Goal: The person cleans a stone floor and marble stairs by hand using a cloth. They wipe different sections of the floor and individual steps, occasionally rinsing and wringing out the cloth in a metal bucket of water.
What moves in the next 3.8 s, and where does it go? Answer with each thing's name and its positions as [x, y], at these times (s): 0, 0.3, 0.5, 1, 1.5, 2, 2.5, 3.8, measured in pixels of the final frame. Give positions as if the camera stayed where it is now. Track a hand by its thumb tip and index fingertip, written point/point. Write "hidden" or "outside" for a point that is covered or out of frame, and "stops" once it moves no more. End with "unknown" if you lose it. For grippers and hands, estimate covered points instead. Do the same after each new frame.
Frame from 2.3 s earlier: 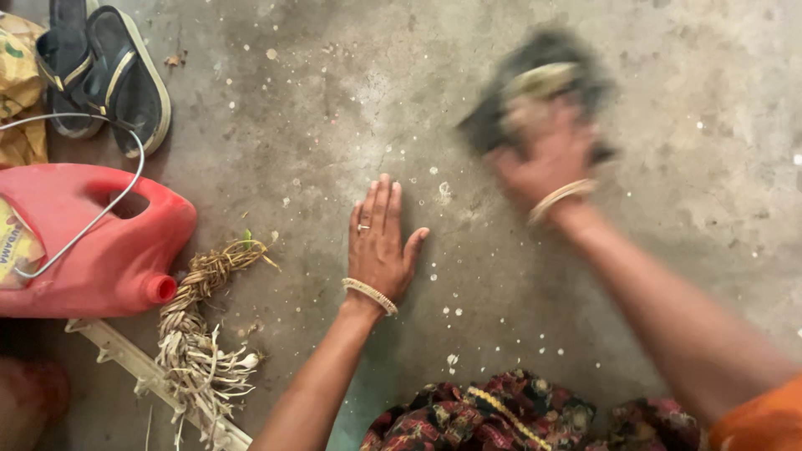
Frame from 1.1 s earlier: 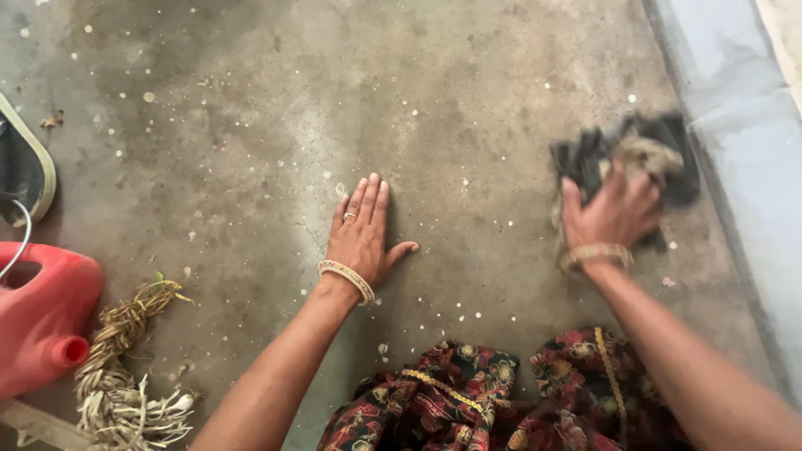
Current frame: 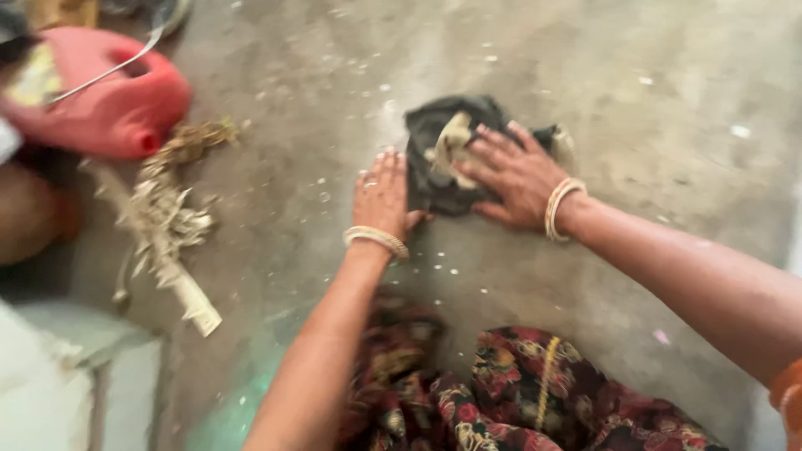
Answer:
dark green and beige cloth: [461, 150] [588, 146] [665, 81] [436, 48] [400, 16] [447, 49] [437, 32] [703, 130]
left hand: [424, 219]/[396, 154] [442, 232]/[417, 170] [445, 240]/[431, 182] [463, 191]/[432, 131] [417, 99]/[373, 60] [433, 66]/[393, 37] [432, 106]/[412, 81] [482, 169]/[453, 123]
right hand: [475, 205]/[458, 158] [588, 197]/[587, 147] [610, 124]/[654, 80] [436, 97]/[439, 51] [396, 65]/[392, 21] [436, 92]/[437, 59] [428, 72]/[429, 37] [690, 139]/[705, 149]

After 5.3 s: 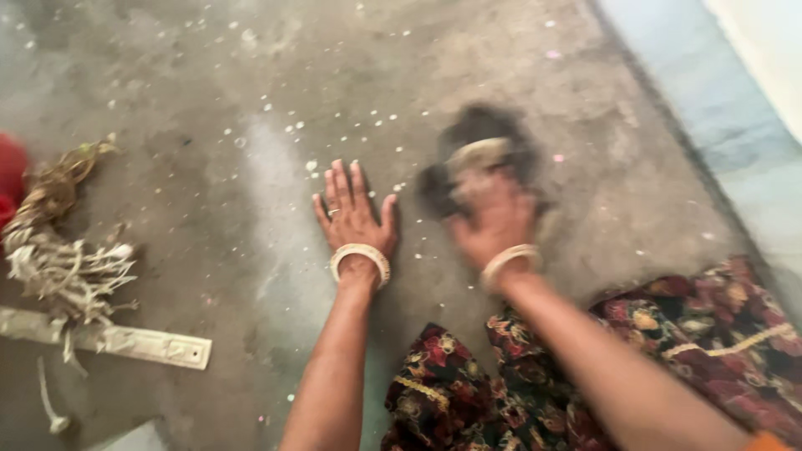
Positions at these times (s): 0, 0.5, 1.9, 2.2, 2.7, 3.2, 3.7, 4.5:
dark green and beige cloth: [481, 160] [507, 172] [593, 144] [589, 161] [548, 230] [388, 438] [601, 183] [481, 197]
left hand: [392, 199]/[351, 166] [433, 223]/[389, 182] [493, 268]/[453, 223] [505, 260]/[477, 218] outside/[561, 419] outside [325, 387]/[240, 363] [295, 416]/[207, 388]
right hand: [462, 224]/[474, 183] [515, 226]/[510, 171] [579, 192]/[592, 144] [569, 220]/[580, 175] [531, 274]/[540, 228] outside/[398, 438] [584, 218]/[609, 189] [489, 245]/[494, 213]

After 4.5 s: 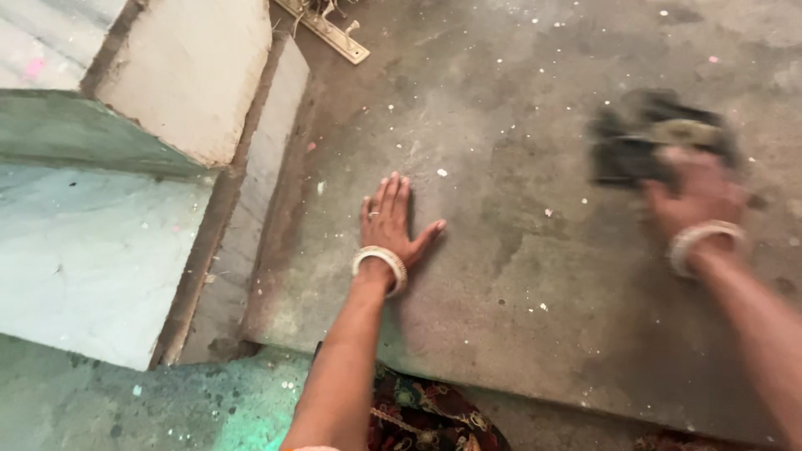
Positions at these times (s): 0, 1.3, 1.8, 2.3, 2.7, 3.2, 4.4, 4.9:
dark green and beige cloth: [664, 143] [422, 134] outside [455, 327] [768, 319] [477, 314] [476, 247] [475, 240]
left hand: [441, 222]/[399, 179] [414, 245]/[393, 248] [421, 263]/[392, 222] [421, 286]/[391, 250] [412, 302]/[383, 265] [420, 316]/[398, 270] [439, 298]/[401, 255] [438, 291]/[400, 251]
right hand: [646, 190]/[668, 164] [440, 175]/[438, 141] [772, 287]/outside [457, 355]/[452, 337] [715, 360]/[752, 326] [450, 357]/[472, 312] [452, 294]/[458, 251] [451, 286]/[457, 244]

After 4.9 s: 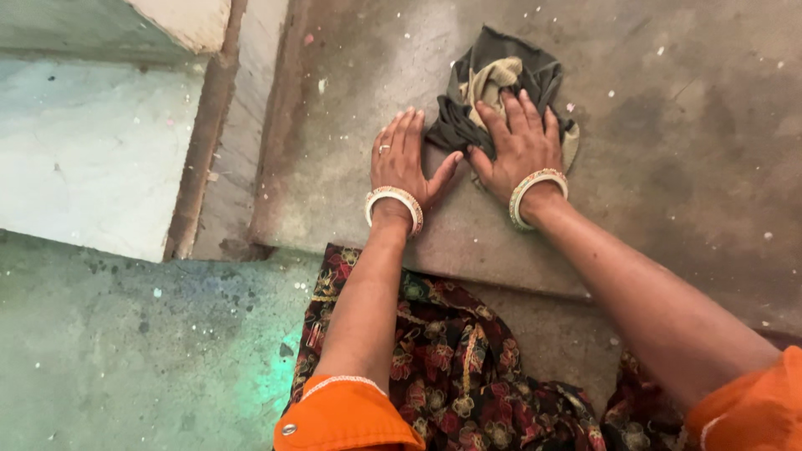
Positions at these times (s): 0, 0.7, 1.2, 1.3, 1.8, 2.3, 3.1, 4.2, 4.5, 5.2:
dark green and beige cloth: [504, 95] [499, 95] [504, 102] [506, 107] [517, 180] [777, 59] outside [598, 49] outside [677, 234]
left hand: [458, 157]/[417, 112] [455, 158]/[414, 115] [456, 162]/[418, 121] [457, 160]/[418, 121] [452, 144]/[418, 110] [452, 133]/[414, 105] [453, 121]/[417, 97] [458, 162]/[443, 146] [474, 162]/[455, 144] [693, 254]/[682, 216]
right hand: [473, 152]/[482, 101] [468, 153]/[479, 103] [471, 159]/[484, 109] [473, 164]/[487, 115] [553, 229]/[529, 187] [747, 87]/outside [567, 15]/outside [593, 82]/[617, 55] outside [648, 278]/[673, 236]

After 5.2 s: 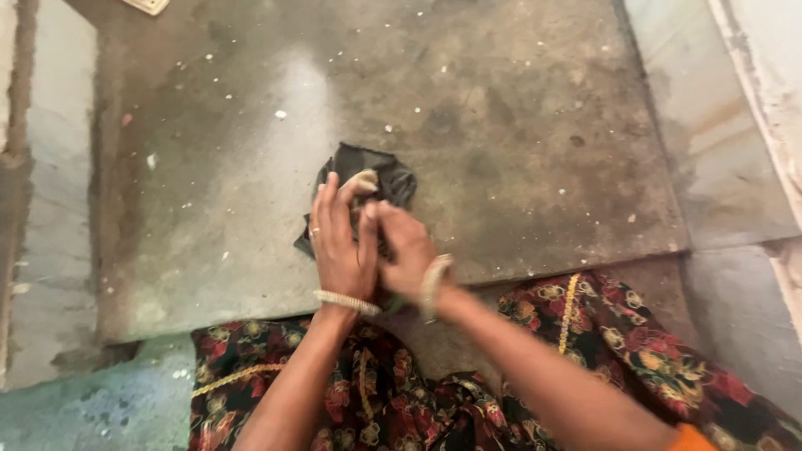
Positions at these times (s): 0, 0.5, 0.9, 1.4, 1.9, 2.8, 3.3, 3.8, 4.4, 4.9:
dark green and beige cloth: [363, 198] [381, 205] [224, 215] [75, 279] [345, 205] [285, 247] [25, 246] [273, 222] [36, 242] [307, 228]
left hand: [369, 207]/[355, 183] [432, 253]/[409, 189] [256, 223]/[233, 190] [100, 256]/[62, 243] [371, 223]/[360, 186] [312, 265]/[293, 225] [55, 230]/[15, 208] [301, 239]/[282, 199] [75, 232]/[40, 209] [327, 249]/[316, 208]
right hand: [366, 242]/[362, 200] [419, 177]/[414, 152] [419, 174]/[409, 159] [415, 190]/[414, 174] [390, 194]/[402, 165] [393, 184]/[404, 161] [385, 188]/[396, 159] [381, 191]/[393, 165] [372, 197]/[396, 166] [370, 197]/[391, 167]

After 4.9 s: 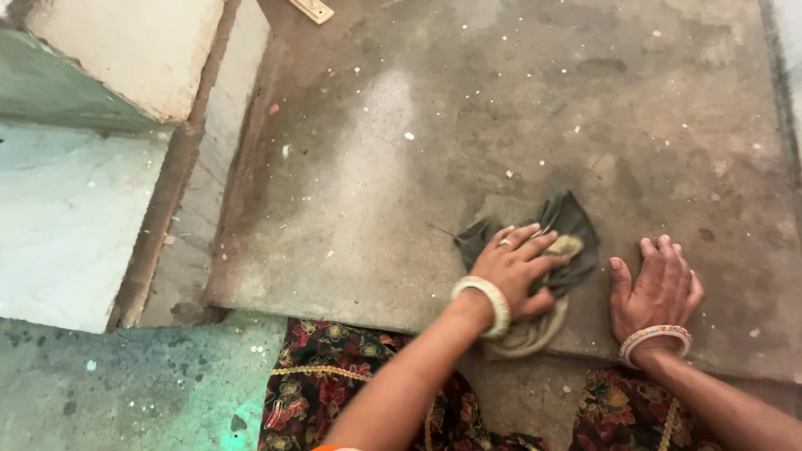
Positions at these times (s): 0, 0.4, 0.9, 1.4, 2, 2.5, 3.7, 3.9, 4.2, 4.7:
dark green and beige cloth: [536, 261] [315, 192] [493, 234] [452, 243] [521, 121] [461, 261] [141, 201] [138, 184] [114, 245] [50, 187]
left hand: [547, 290]/[556, 247] [337, 203]/[334, 171] [514, 263]/[515, 223] [445, 261]/[445, 223] [379, 281]/[353, 254] [367, 362]/[343, 302] [148, 250]/[101, 214] [135, 239]/[100, 214] [96, 267]/[73, 216] [2, 189]/outside
right hand: [616, 262]/[648, 242] [608, 268]/[642, 254] [596, 264]/[629, 253] [443, 286]/[456, 249] [494, 155]/[513, 115] [477, 310]/[450, 268] [140, 222]/[136, 190] [135, 218]/[133, 186] [127, 283]/[120, 250] [68, 224]/[51, 195]

